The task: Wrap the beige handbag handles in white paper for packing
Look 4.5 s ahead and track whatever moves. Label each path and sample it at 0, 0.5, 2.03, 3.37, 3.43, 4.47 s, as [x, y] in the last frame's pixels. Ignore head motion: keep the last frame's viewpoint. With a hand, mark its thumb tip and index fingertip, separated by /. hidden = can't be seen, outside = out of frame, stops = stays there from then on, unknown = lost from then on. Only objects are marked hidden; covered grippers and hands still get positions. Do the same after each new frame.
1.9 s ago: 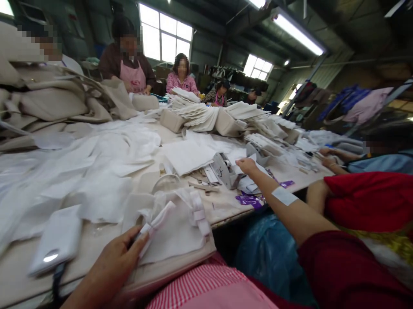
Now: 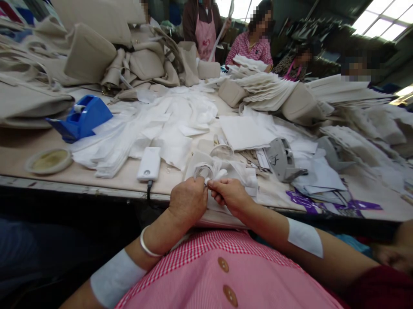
white paper strap wrapping: [214, 178] [212, 182] [202, 170] [197, 177] [200, 181] [198, 182]
left hand: [206, 187]/[200, 187] [206, 188]/[201, 188] [204, 176]/[198, 170] [197, 167]/[189, 158] [199, 167]/[190, 158] [196, 169]/[186, 161]
right hand: [206, 181]/[212, 191] [205, 185]/[213, 193] [244, 184]/[245, 172] [248, 154]/[244, 152] [247, 151]/[242, 153] [233, 148]/[232, 152]

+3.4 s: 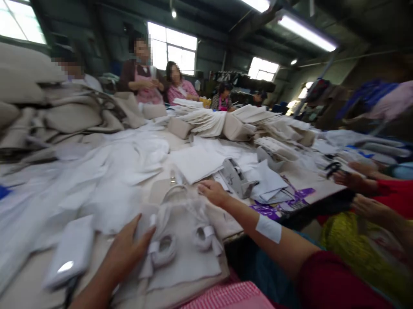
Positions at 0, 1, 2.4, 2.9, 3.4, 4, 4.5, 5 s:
beige handbag: [179, 249] [175, 250] [209, 241] [198, 219] [192, 226] [184, 235] [185, 241] [187, 244]
left hand: [146, 229]/[137, 217] [141, 234]/[131, 224] [207, 257]/[214, 239] [163, 229]/[159, 224] unknown
right hand: [197, 188]/[195, 190] [186, 187]/[187, 190] unknown

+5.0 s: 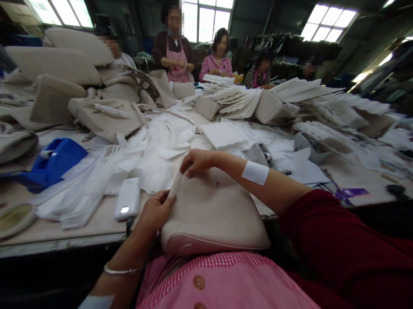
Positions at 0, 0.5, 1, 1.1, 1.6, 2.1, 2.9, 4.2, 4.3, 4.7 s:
beige handbag: [212, 213] [212, 211] [210, 213] [210, 215] [204, 216] [210, 214] [209, 204] [208, 195] [208, 195] [206, 204]
left hand: [176, 195]/[173, 192] [182, 224]/[173, 204] [169, 228]/[167, 236] [167, 228]/[166, 237] [164, 232]/[164, 241] [185, 215]/[180, 222] [192, 185]/[189, 194] unknown
right hand: [190, 175]/[181, 172] [188, 154]/[182, 152] [187, 159]/[184, 154] [193, 167]/[185, 159] [195, 174]/[195, 171] [186, 170]/[193, 170] [212, 182]/[212, 182] unknown

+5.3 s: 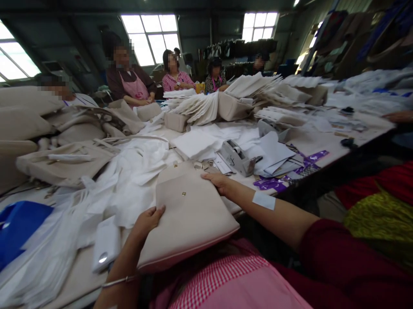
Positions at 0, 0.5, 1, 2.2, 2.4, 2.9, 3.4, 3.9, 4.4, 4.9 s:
beige handbag: [184, 216] [184, 219] [184, 216] [187, 217] [186, 219] [184, 221] [183, 225] [181, 214] [178, 208] [182, 223]
white paper sheet: hidden hidden hidden hidden hidden hidden hidden [260, 148] [266, 146] [205, 142]
left hand: [166, 207]/[166, 214] [167, 195]/[161, 205] [157, 199]/[159, 207] [192, 221]/[192, 198] [193, 224]/[188, 198] [190, 226]/[190, 203] [201, 228]/[196, 195] [195, 216]/[195, 194] [194, 216]/[194, 193] [189, 218]/[188, 196]
right hand: [201, 176]/[198, 182] [197, 183]/[199, 181] [201, 188]/[204, 191] [197, 183]/[199, 188] [198, 185]/[203, 187] [199, 198]/[202, 193] [199, 191]/[200, 186] [201, 195]/[199, 178] [259, 141]/[259, 142] [201, 155]/[203, 158]

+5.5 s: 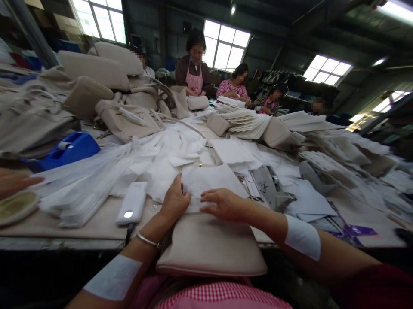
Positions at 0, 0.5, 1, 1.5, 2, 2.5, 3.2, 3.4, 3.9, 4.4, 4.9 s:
white paper sheet: [210, 185] [200, 188] [206, 190] [212, 197] [210, 202] [208, 201] [214, 198] [215, 197] [217, 200] [219, 204] [212, 203]
left hand: [189, 191]/[180, 173] [184, 184]/[180, 170] [214, 194]/[214, 183] [216, 210]/[216, 190] [214, 208]/[210, 189] [215, 209]/[208, 190] [216, 210]/[209, 190] [216, 212]/[209, 190] [215, 213]/[211, 190] [213, 214]/[212, 191] [208, 208]/[211, 194]

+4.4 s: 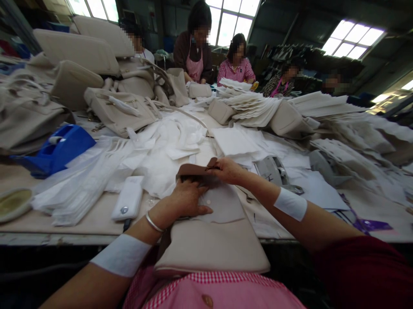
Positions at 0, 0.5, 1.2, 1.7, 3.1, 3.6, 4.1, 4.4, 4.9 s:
white paper sheet: [216, 203] [209, 202] [206, 205] [203, 208] [214, 211] [212, 216] [206, 219] [202, 221] [201, 219]
left hand: [211, 212]/[211, 186] [205, 206]/[209, 191] [191, 201]/[180, 196] [188, 202]/[181, 203] [206, 219]/[208, 225] [206, 224]/[201, 233] unknown
right hand: [208, 172]/[205, 174] [209, 189]/[205, 190] [210, 197]/[209, 199] [215, 198]/[212, 200] [215, 197]/[216, 203] [214, 202]/[214, 206] [215, 211]/[212, 210] stops

